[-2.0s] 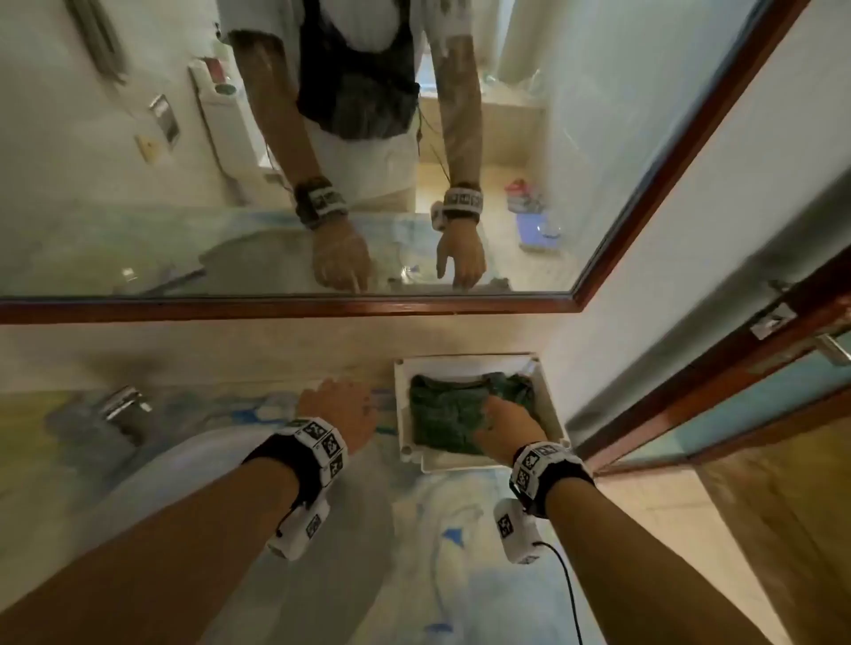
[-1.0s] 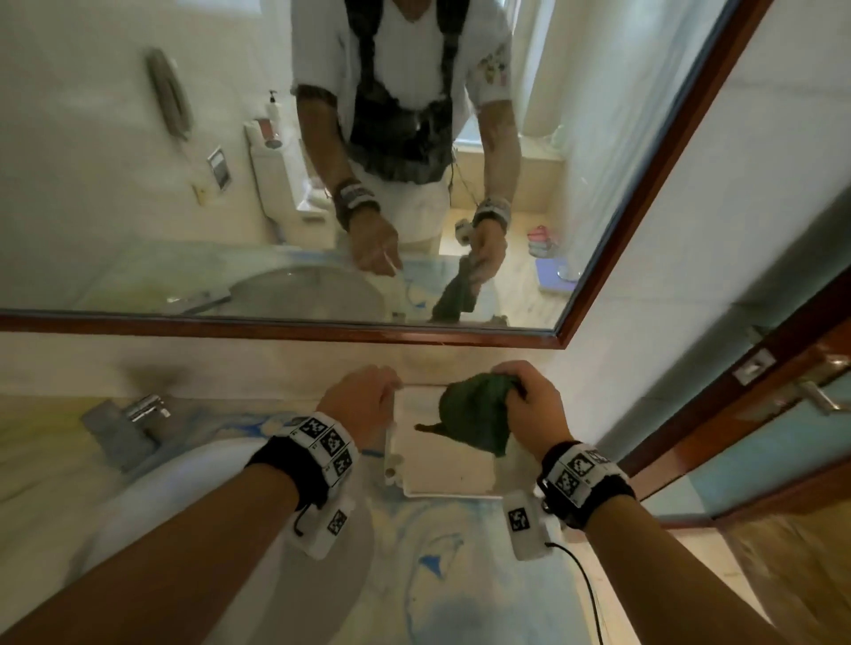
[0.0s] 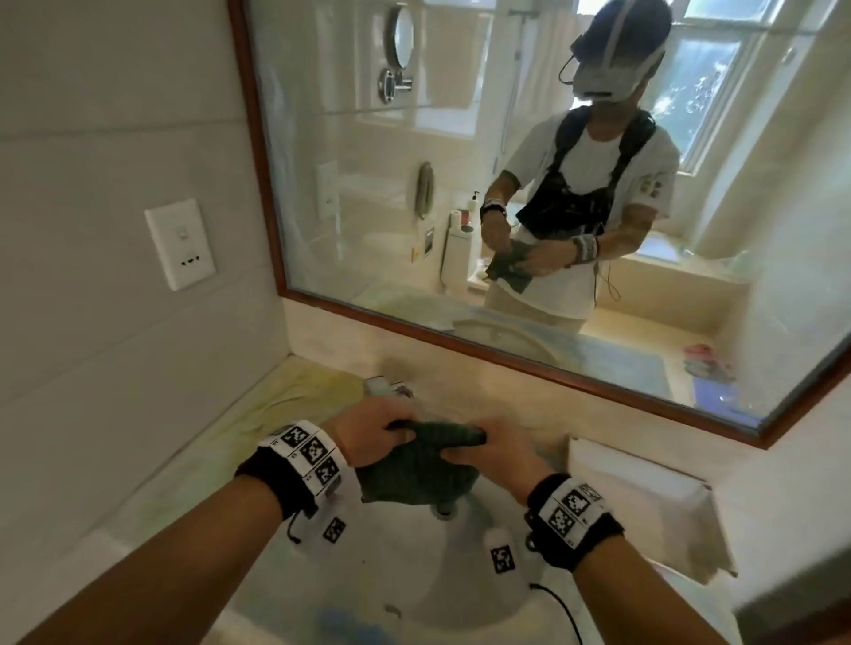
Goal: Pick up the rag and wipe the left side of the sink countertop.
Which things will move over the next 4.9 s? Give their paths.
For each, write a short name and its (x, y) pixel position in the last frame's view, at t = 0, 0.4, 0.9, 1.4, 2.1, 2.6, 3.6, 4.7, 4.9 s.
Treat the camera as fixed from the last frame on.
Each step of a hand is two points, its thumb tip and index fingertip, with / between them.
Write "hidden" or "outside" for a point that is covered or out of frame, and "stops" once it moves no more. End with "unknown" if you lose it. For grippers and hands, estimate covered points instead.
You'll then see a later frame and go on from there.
dark green rag: (419, 464) (309, 457) (305, 445) (335, 395) (325, 416) (327, 400) (318, 429) (339, 391) (334, 395)
left hand: (412, 429)/(418, 429) (297, 440)/(289, 450) (302, 426)/(307, 426) (262, 450)/(263, 423) (260, 459)/(270, 420) stops
right hand: (443, 452)/(452, 452) (326, 438)/(324, 447) (306, 433)/(309, 430) (338, 389)/(337, 392) (303, 437)/(309, 419) (305, 416)/(312, 402) (290, 442)/(309, 428) (310, 404)/(329, 393) (300, 410)/(323, 398)

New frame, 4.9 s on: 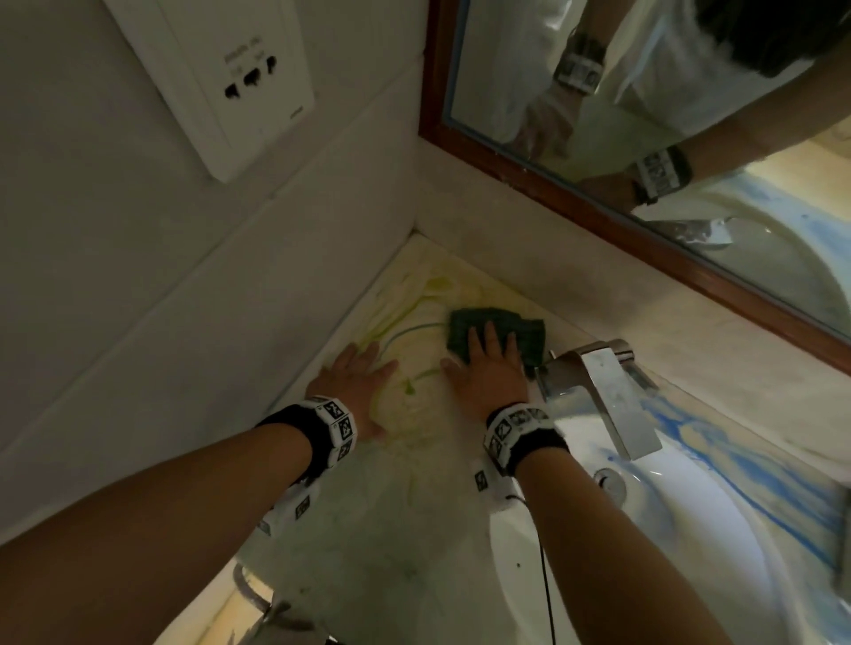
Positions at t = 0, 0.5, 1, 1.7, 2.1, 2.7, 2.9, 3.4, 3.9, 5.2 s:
dark green rag: (496, 338) (493, 332) (467, 391) (478, 369) (518, 314) (489, 289) (513, 303) (434, 255) (411, 286) (420, 248)
right hand: (444, 361)/(472, 331) (448, 352)/(469, 326) (425, 433)/(443, 390) (429, 398)/(455, 362) (469, 316)/(498, 301) (458, 306)/(471, 286) (471, 309)/(493, 291) (389, 276)/(415, 244) (384, 326)/(387, 289) (394, 263)/(407, 261)

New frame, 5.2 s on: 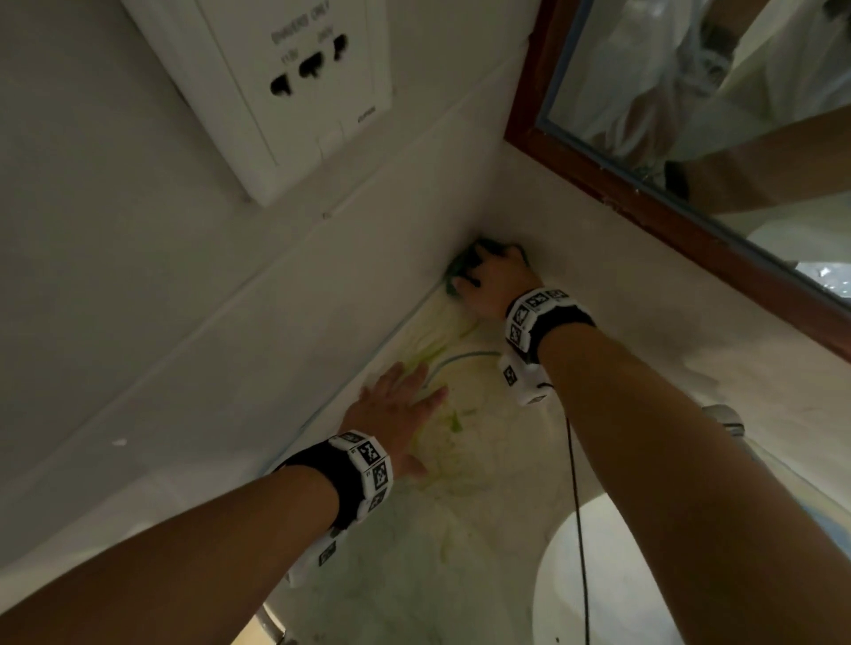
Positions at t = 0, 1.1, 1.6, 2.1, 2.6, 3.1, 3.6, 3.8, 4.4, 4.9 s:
dark green rag: (481, 265) (522, 306) (546, 429) (542, 386) (544, 413) (532, 468) (540, 390) (527, 447) (532, 389) (536, 462)
left hand: (427, 467)/(445, 384) (428, 473)/(445, 387) (426, 472)/(431, 393) (377, 525)/(376, 431) stops
right hand: (451, 280)/(465, 276) (485, 322)/(494, 297) (518, 448)/(518, 410) (524, 415)/(509, 373) (525, 444)/(515, 393) (501, 501)/(502, 451) (508, 411)/(510, 370) (498, 474)/(498, 427) (503, 416)/(504, 373) (515, 492)/(508, 439)

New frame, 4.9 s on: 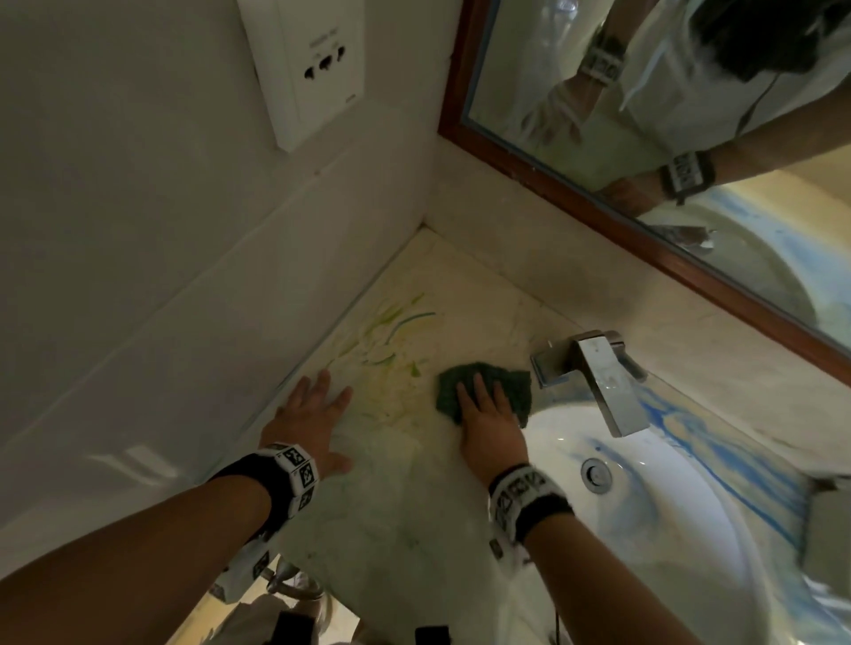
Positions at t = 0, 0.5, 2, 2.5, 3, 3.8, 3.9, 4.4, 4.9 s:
dark green rag: (484, 392) (486, 392) (445, 315) (434, 354) (430, 347) (407, 317) (403, 336) (399, 296) (380, 316)
left hand: (353, 462)/(349, 383) (353, 463)/(348, 384) (354, 462)/(348, 384) (354, 461)/(349, 384) (354, 462)/(348, 384) (355, 460)/(350, 383) (355, 460)/(349, 383) (354, 462)/(350, 385) (341, 456)/(322, 389)
right hand: (469, 417)/(461, 378) (462, 414)/(463, 379) (422, 343)/(421, 307) (424, 386)/(411, 348) (416, 378)/(408, 342) (389, 347)/(383, 315) (390, 366)/(381, 332) (380, 328)/(375, 293) (370, 351)/(354, 315)

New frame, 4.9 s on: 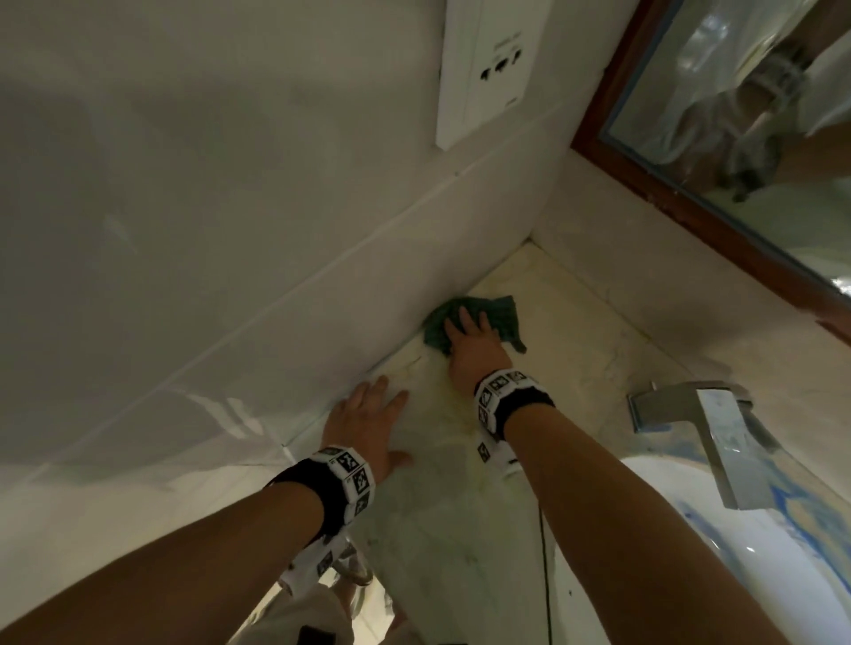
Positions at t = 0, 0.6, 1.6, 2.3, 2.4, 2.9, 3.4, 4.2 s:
dark green rag: (472, 323) (467, 372) (468, 336) (519, 352) (518, 351) (523, 442) (521, 445) (543, 415)
left hand: (414, 452)/(405, 384) (400, 469)/(394, 396) stops
right hand: (457, 355)/(446, 317) (445, 399)/(441, 364) (451, 362)/(441, 330) (497, 373)/(490, 341) (496, 370)/(490, 339) (493, 465)/(497, 424) (487, 459)/(498, 425) (506, 425)/(519, 398)

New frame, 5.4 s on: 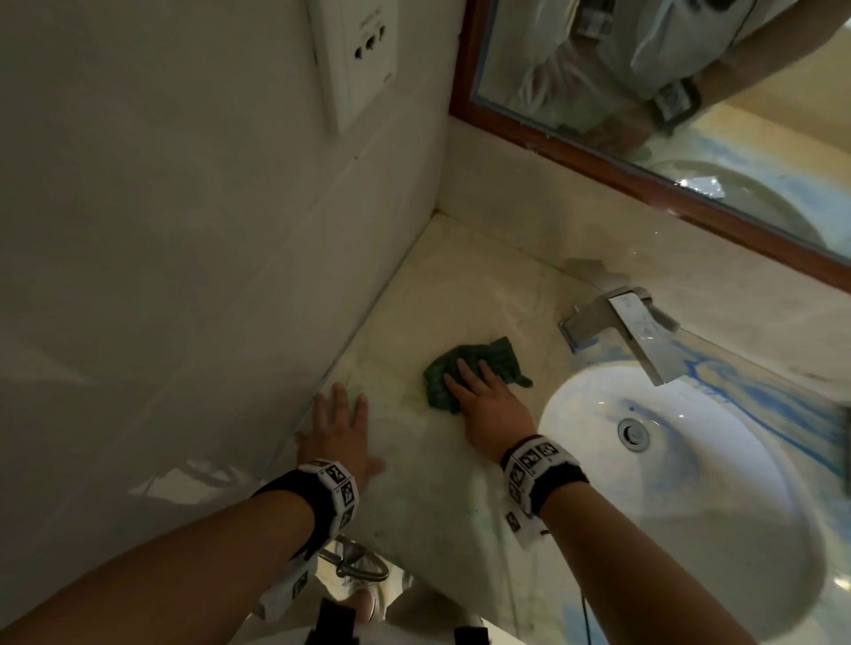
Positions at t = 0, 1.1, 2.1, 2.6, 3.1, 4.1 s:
dark green rag: (472, 371) (445, 354) (437, 354) (477, 398) (464, 392) (517, 410)
left hand: (383, 459)/(362, 393) (385, 458)/(362, 392) (404, 507)/(358, 434) (404, 505)/(360, 433) (407, 505)/(361, 433) (457, 494)/(419, 412)
right hand: (464, 406)/(444, 369) (436, 387)/(417, 355) (429, 388)/(410, 361) (473, 433)/(451, 405) (454, 426)/(440, 395) (502, 439)/(492, 409)

